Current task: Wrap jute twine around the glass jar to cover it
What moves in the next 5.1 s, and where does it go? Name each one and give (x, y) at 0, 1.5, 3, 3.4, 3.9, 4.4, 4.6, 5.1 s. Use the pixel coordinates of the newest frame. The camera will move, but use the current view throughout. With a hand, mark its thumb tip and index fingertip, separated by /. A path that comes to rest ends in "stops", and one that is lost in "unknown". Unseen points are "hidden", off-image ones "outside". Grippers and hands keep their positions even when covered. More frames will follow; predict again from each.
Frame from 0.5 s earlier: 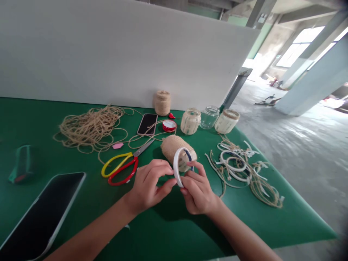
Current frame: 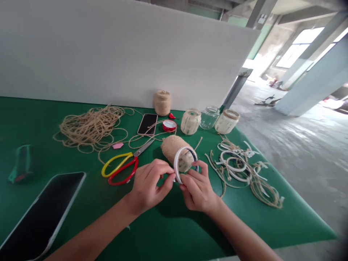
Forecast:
thin white tape roll: (185, 165) (187, 161) (189, 161) (187, 162) (184, 165) (189, 160) (193, 159) (192, 158)
left hand: (171, 174)/(173, 173) (173, 168)/(172, 168) (175, 177)/(176, 181) (175, 180)/(177, 184) (177, 183)/(178, 186) (176, 180)/(178, 182) (178, 180)/(181, 178) (179, 180)/(183, 181)
right hand: (183, 185)/(176, 181) (182, 175)/(178, 173) (192, 175)/(186, 178) (194, 177)/(187, 180) (196, 179)/(187, 184) (194, 178)/(186, 175) (195, 176)/(189, 175) (196, 173)/(193, 178)

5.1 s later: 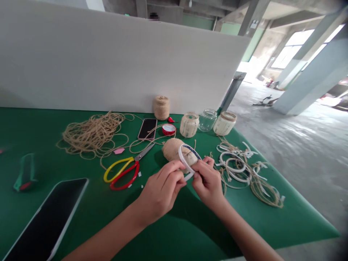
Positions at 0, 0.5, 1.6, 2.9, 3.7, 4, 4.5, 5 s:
twine-wrapped glass jar: (179, 154) (179, 154) (179, 154) (179, 154) (173, 161) (173, 161) (173, 162) (170, 164)
thin white tape roll: (191, 160) (196, 155) (217, 157) stops
short white tape strip: (188, 177) (188, 182) (196, 190) hidden (202, 179) (198, 180) (199, 179) (201, 178)
left hand: (180, 182)/(183, 183) (178, 184)/(180, 187) (199, 191)/(186, 190) (205, 194)/(198, 183) (176, 170)/(179, 159) (176, 171)/(181, 160) (175, 172)/(178, 161) (173, 174)/(173, 161)
right hand: (196, 175)/(193, 180) (203, 166)/(198, 174) (201, 162)/(193, 151) (204, 163)/(194, 154) (194, 162)/(184, 157) (194, 163)/(185, 155) (189, 161)/(187, 162) (185, 159)/(187, 167)

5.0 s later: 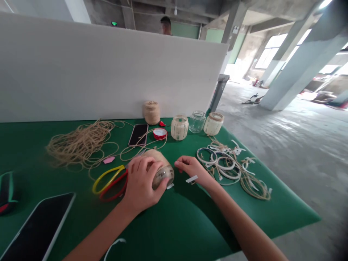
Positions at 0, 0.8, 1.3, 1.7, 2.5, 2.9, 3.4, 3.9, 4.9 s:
twine-wrapped glass jar: (157, 169) (152, 173) (151, 174) (153, 174) (157, 171) (160, 168) (162, 166) (163, 163) (165, 161)
short white tape strip: (191, 179) (193, 191) (187, 195) hidden hidden (179, 200) (181, 196) (182, 191) (182, 190)
left hand: (164, 178)/(163, 166) (163, 169)/(163, 169) (153, 166)/(154, 175) (147, 166)/(151, 173) (152, 168)/(155, 175) (157, 173)/(164, 172) (159, 174)/(168, 171) (160, 175)/(172, 164) (160, 175)/(169, 166)
right hand: (175, 162)/(178, 170) (171, 171)/(163, 167) (170, 179)/(166, 172) (161, 197)/(156, 168) (159, 197)/(168, 156) (163, 183)/(168, 156) (170, 175)/(173, 161) (175, 168)/(176, 159) (173, 170)/(174, 158)

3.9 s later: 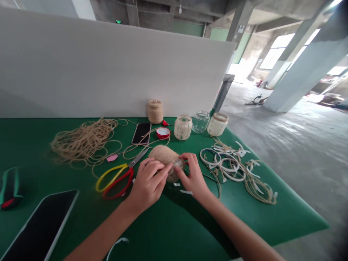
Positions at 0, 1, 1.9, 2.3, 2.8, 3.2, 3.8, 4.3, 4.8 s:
twine-wrapped glass jar: (167, 163) (168, 161) (168, 161) (169, 160) (171, 158) stops
red and yellow scissors: (121, 174) (121, 174) (121, 174) (121, 174) (126, 169) (126, 169) (126, 167) (119, 155) (145, 164)
short white tape strip: (186, 192) (186, 191) hidden hidden (188, 189) (188, 188) stops
left hand: (164, 175)/(176, 165) (164, 175)/(173, 166) (163, 172)/(167, 170) (162, 172)/(165, 170) (127, 166)/(126, 169) (127, 173)/(122, 175) (124, 169)/(121, 172) (123, 161)/(120, 156) (139, 170)/(143, 157)
right hand: (178, 168)/(180, 159) (177, 170)/(178, 158) (171, 180)/(174, 159) (171, 179)/(173, 161) (174, 173)/(179, 155) (175, 171)/(180, 153) (177, 168)/(183, 151) stops

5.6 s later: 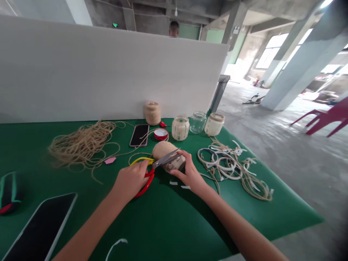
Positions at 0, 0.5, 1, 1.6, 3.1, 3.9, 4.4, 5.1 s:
red and yellow scissors: (147, 170) (149, 170) (150, 170) (147, 166) (119, 166) stops
short white tape strip: (185, 187) (186, 187) (186, 187) (186, 187) (186, 189) (172, 171) (167, 171) (167, 170)
left hand: (146, 172)/(147, 162) (147, 174)/(150, 164) (145, 173)/(149, 165) (145, 169)/(145, 165) (180, 190)/(182, 192) (172, 173)/(173, 176) (166, 172)/(162, 177) (167, 171)/(164, 175)

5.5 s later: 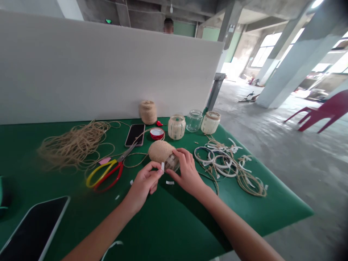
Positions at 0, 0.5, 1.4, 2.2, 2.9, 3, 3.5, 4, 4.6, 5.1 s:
short white tape strip: (163, 167) (164, 169) (165, 167) (165, 162) stops
left hand: (162, 170)/(162, 172) (164, 171)/(162, 174) (164, 166)/(163, 171) (164, 159)/(162, 165) (163, 158)/(160, 167) (164, 158)/(159, 167) (166, 157)/(157, 165) (165, 159)/(156, 171) (163, 163)/(158, 175) (163, 164)/(156, 171)

